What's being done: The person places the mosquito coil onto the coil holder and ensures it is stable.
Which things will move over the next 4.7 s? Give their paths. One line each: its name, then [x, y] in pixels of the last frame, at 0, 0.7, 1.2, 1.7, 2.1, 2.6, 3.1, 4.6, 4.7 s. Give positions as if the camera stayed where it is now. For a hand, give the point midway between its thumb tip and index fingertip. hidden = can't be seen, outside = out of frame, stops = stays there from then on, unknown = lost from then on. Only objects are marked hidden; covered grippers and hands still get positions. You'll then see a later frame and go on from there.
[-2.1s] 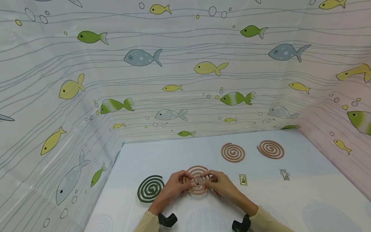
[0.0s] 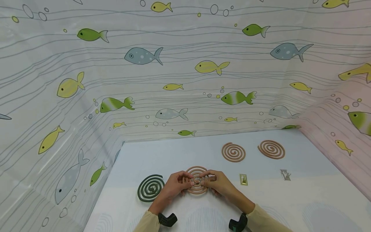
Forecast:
left hand: [190, 182] [189, 180] [186, 177] [185, 174] [186, 170] [190, 164] [201, 159] [218, 153] [218, 153]
right hand: [197, 181] [197, 181] [200, 180] [202, 177] [204, 173] [207, 169] [213, 166] [237, 156] [237, 155]

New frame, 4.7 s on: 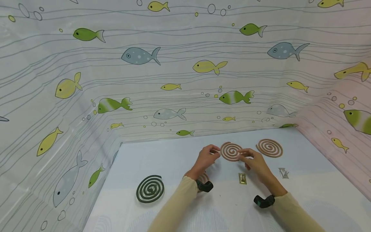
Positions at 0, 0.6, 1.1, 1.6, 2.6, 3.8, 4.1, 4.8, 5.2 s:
left hand: [217, 152] [221, 152] [222, 152] [222, 152] [224, 154] [225, 151] stops

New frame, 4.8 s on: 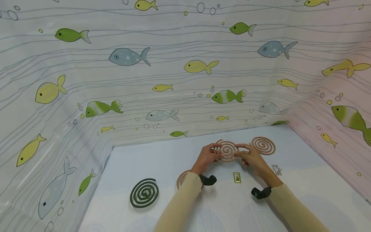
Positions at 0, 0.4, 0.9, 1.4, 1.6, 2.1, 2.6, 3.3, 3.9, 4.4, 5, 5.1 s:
brown mosquito coil: [227, 151] [226, 152] [226, 154] [228, 155] [228, 157] [230, 161] [231, 164] [232, 169] [232, 171] [233, 171] [235, 174] [235, 174]
left hand: [220, 151] [220, 151] [221, 154] [222, 156] [223, 158] [225, 162] [226, 166] [227, 171] [227, 173] [227, 174] stops
right hand: [232, 149] [231, 149] [230, 154] [232, 156] [233, 157] [236, 161] [237, 165] [239, 169] [238, 172] stops

